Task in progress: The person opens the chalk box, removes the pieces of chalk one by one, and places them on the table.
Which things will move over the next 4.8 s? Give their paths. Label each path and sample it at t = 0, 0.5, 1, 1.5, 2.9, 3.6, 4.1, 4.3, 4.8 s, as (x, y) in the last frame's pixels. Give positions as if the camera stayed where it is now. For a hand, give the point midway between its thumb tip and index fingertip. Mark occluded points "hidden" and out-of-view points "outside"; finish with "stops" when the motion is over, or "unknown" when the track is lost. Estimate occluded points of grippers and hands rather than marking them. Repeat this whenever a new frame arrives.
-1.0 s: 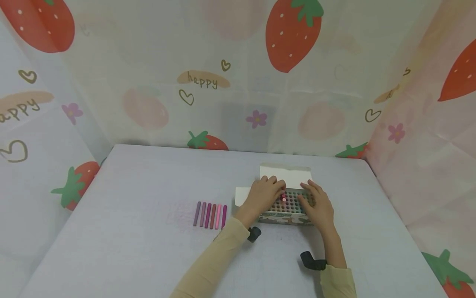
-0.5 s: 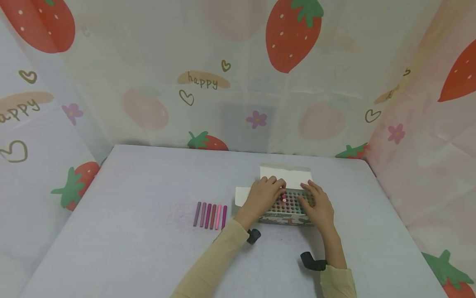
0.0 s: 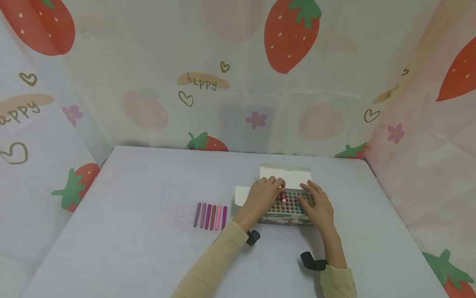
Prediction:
mauve purple chalk stick: (282, 190) (281, 190) (278, 191) (269, 189) (226, 190) (208, 195) (192, 207) stops
left hand: (278, 185) (276, 183) (273, 181) (264, 180) (223, 178) (207, 181) (196, 188) (194, 190) (193, 193)

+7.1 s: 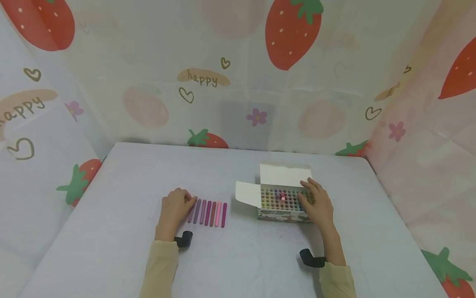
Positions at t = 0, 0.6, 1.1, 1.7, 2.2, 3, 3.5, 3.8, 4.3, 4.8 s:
left hand: (194, 196) (205, 187) (234, 186) (263, 191) (273, 191) (278, 191) (278, 191) (278, 191) (279, 187) (276, 183)

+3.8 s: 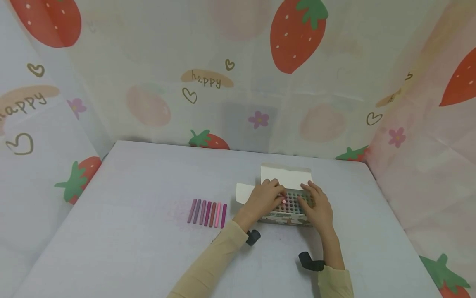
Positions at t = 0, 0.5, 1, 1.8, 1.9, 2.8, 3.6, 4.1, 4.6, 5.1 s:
dark magenta chalk stick: (283, 196) (284, 194) (282, 194) (266, 189) (262, 188) (236, 192) (210, 184) (196, 192) (184, 214) (184, 210)
left hand: (278, 194) (280, 189) (277, 185) (261, 181) (259, 180) (231, 181) (207, 176) (195, 181) (187, 195) (187, 193)

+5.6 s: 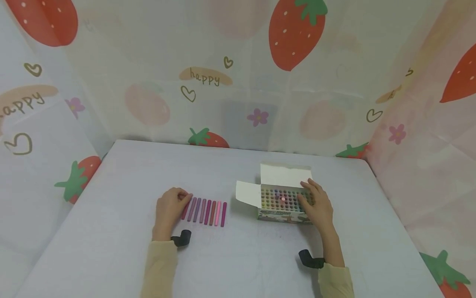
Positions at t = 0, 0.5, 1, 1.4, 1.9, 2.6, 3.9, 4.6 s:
left hand: (190, 192) (191, 193) (193, 188) (207, 184) (229, 184) (256, 192) (277, 196) (277, 193)

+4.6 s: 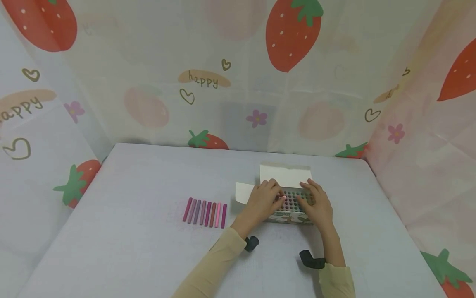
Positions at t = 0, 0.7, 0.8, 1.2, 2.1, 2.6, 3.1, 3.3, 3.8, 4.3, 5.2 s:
light pink chalk stick: (284, 198) (284, 191) (284, 190) (276, 187) (244, 184) (227, 186) (215, 190) (208, 191) (190, 202) (181, 210) (182, 210)
left hand: (277, 194) (279, 185) (278, 184) (272, 181) (241, 179) (226, 179) (215, 180) (209, 180) (192, 185) (183, 192) (185, 194)

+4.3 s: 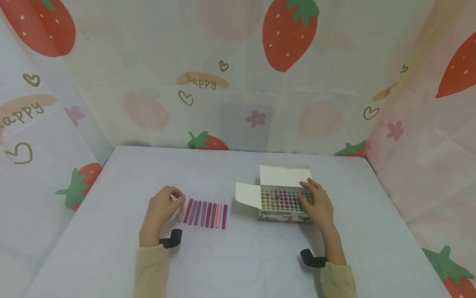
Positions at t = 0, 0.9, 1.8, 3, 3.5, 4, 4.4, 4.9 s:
left hand: (184, 193) (186, 195) (192, 190) (244, 190) (254, 194) (265, 194) (270, 193) (271, 192)

